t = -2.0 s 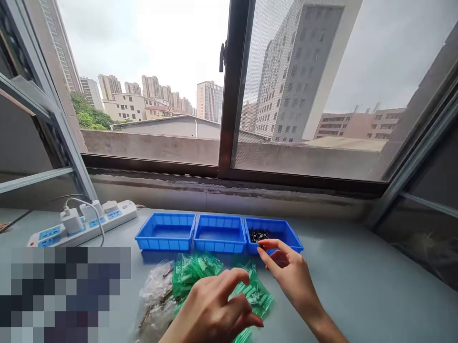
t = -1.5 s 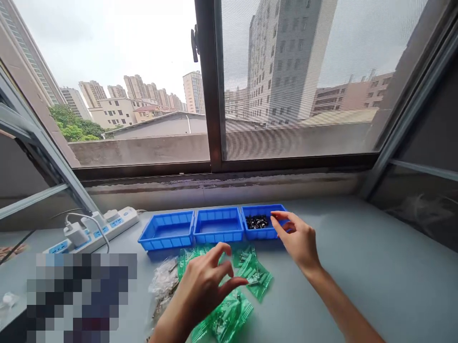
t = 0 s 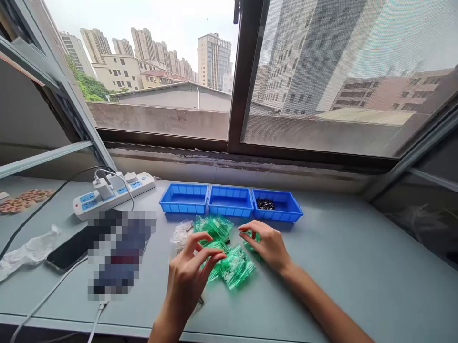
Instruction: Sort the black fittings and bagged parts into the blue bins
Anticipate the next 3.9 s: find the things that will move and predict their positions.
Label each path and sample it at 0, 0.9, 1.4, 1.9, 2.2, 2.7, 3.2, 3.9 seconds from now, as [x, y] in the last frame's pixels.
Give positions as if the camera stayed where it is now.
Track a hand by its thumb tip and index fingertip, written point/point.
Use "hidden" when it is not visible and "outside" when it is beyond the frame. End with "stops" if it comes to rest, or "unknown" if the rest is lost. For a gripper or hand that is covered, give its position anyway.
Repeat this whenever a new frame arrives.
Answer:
small black fitting: hidden hidden [235, 240] [234, 238] [241, 231] [255, 217] [254, 218] hidden

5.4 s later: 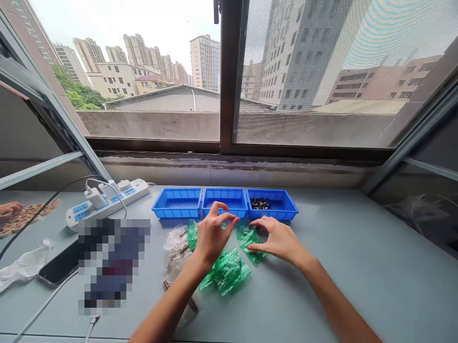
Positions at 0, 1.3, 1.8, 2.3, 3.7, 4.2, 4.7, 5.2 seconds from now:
green bag of parts: [253, 246] [249, 228] [251, 225] [245, 224] [231, 209] [231, 209] hidden hidden
green bag of parts: hidden hidden hidden hidden [243, 230] [245, 232] [254, 218] [251, 214]
left hand: [236, 218]/[236, 222] [246, 219]/[242, 225] [243, 218]/[242, 216] [244, 216]/[238, 227] [227, 198]/[223, 206] [239, 220]/[236, 216] [246, 230]/[237, 224] [243, 226]/[236, 217]
right hand: [248, 247]/[248, 229] [250, 224]/[248, 219] [260, 220]/[250, 227] [249, 216]/[248, 203] [245, 238]/[243, 223] [241, 234]/[240, 232] [254, 224]/[253, 214] [259, 214]/[255, 211]

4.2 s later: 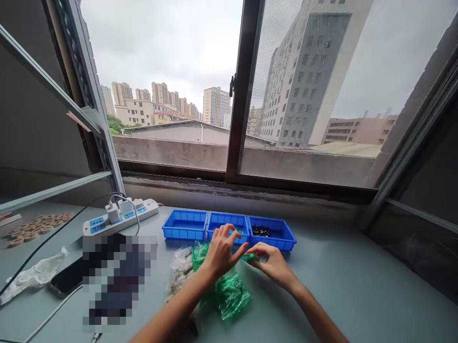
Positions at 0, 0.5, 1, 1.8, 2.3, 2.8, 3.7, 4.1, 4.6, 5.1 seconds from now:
green bag of parts: [249, 257] [258, 242] [255, 238] [251, 241] [234, 221] [238, 230] stops
green bag of parts: hidden hidden hidden hidden [236, 290] [236, 290] [241, 284] [242, 279] [247, 273] [251, 252]
left hand: [243, 243]/[241, 240] [250, 252]/[242, 247] [247, 248]/[241, 240] [244, 241]/[246, 239] [230, 218]/[227, 226] [235, 224]/[233, 220] [248, 261]/[241, 264] [247, 265]/[236, 270] [249, 263]/[232, 266] [248, 260]/[238, 255]
right hand: [246, 258]/[244, 257] [257, 246]/[256, 239] [262, 237]/[258, 235] [261, 241]/[258, 246] [261, 235]/[255, 229] [244, 263]/[242, 257] [246, 295]/[243, 277] [247, 285]/[241, 277] [251, 264]/[244, 265] [255, 250]/[251, 245]

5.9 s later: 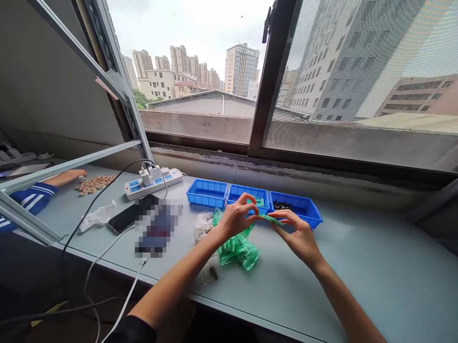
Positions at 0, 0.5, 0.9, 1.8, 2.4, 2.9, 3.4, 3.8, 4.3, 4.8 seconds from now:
green bag of parts: [268, 218] [274, 216] [275, 214] [270, 206] [247, 189] [255, 199] stops
green bag of parts: [248, 256] [248, 256] [248, 256] [248, 256] [248, 256] [248, 256] [248, 256] [248, 256] [248, 255] [271, 223]
left hand: [262, 217]/[256, 216] [260, 218]/[260, 211] [264, 219]/[263, 206] [265, 211]/[258, 214] [246, 192]/[246, 197] [252, 196]/[250, 195] [256, 204]/[254, 207] [263, 217]/[258, 220] [256, 207]/[251, 212] [268, 214]/[261, 219]
right hand: [269, 221]/[267, 217] [280, 218]/[272, 218] [282, 217]/[272, 224] [278, 212]/[278, 213] [295, 204]/[289, 205] [286, 207]/[283, 206] [249, 248]/[249, 239] [250, 249]/[258, 250] [252, 246]/[257, 247] [278, 211]/[275, 213]

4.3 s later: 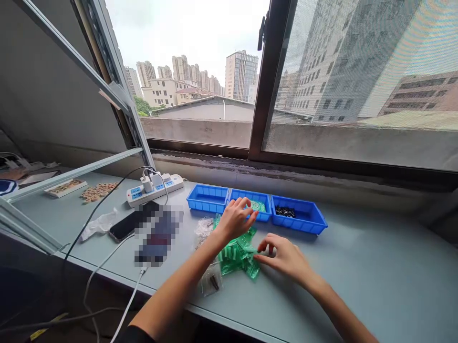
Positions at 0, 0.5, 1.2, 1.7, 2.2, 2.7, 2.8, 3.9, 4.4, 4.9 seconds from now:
green bag of parts: [250, 264] [273, 230] [271, 222] [273, 215] [237, 191] [240, 202] [240, 202] [240, 202] hidden hidden
green bag of parts: hidden hidden hidden hidden [248, 230] [248, 230] [248, 230] [252, 232] [259, 229] [272, 223]
left hand: [257, 213]/[253, 218] [269, 220]/[262, 226] [266, 222]/[266, 220] [268, 215]/[261, 219] [231, 189]/[228, 192] [234, 201]/[239, 199] [236, 201]/[241, 199] [253, 245]/[256, 234] [261, 215]/[262, 224] [273, 217]/[270, 220]
right hand: [255, 255]/[259, 255] [279, 218]/[277, 220] [278, 223]/[277, 227] [283, 215]/[286, 210] [280, 219]/[279, 213] [268, 229]/[263, 225] [267, 229]/[263, 227] [277, 226]/[270, 231] [272, 223]/[272, 219] [269, 224]/[271, 216]

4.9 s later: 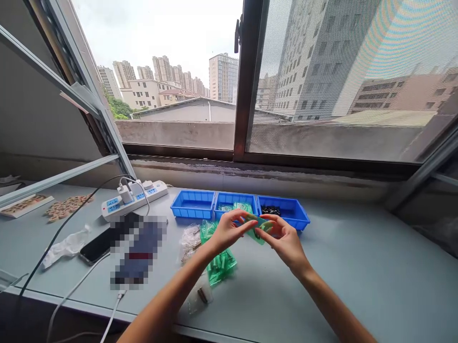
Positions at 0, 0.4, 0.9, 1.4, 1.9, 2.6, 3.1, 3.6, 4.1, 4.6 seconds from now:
green bag of parts: [258, 228] [256, 219] [260, 220] [218, 195] [227, 206] [227, 206] [227, 206] hidden hidden hidden
green bag of parts: hidden hidden hidden [225, 233] [225, 233] [225, 233] [231, 233] [252, 217] [257, 220] [249, 210]
left hand: [259, 220]/[256, 223] [258, 220]/[251, 221] [258, 225]/[256, 217] [212, 195]/[215, 193] [218, 202]/[218, 186] [236, 213]/[232, 216] [230, 236]/[234, 232] [249, 213]/[250, 216] [255, 220]/[252, 219] [247, 211]/[245, 221]
right hand: [255, 228]/[257, 219] [256, 228]/[257, 217] [268, 222]/[264, 224] [258, 229]/[256, 218] [254, 233]/[250, 228] [254, 235]/[249, 232] [254, 236]/[249, 235] [251, 230]/[255, 215] [263, 222]/[262, 221] [262, 222]/[262, 208]

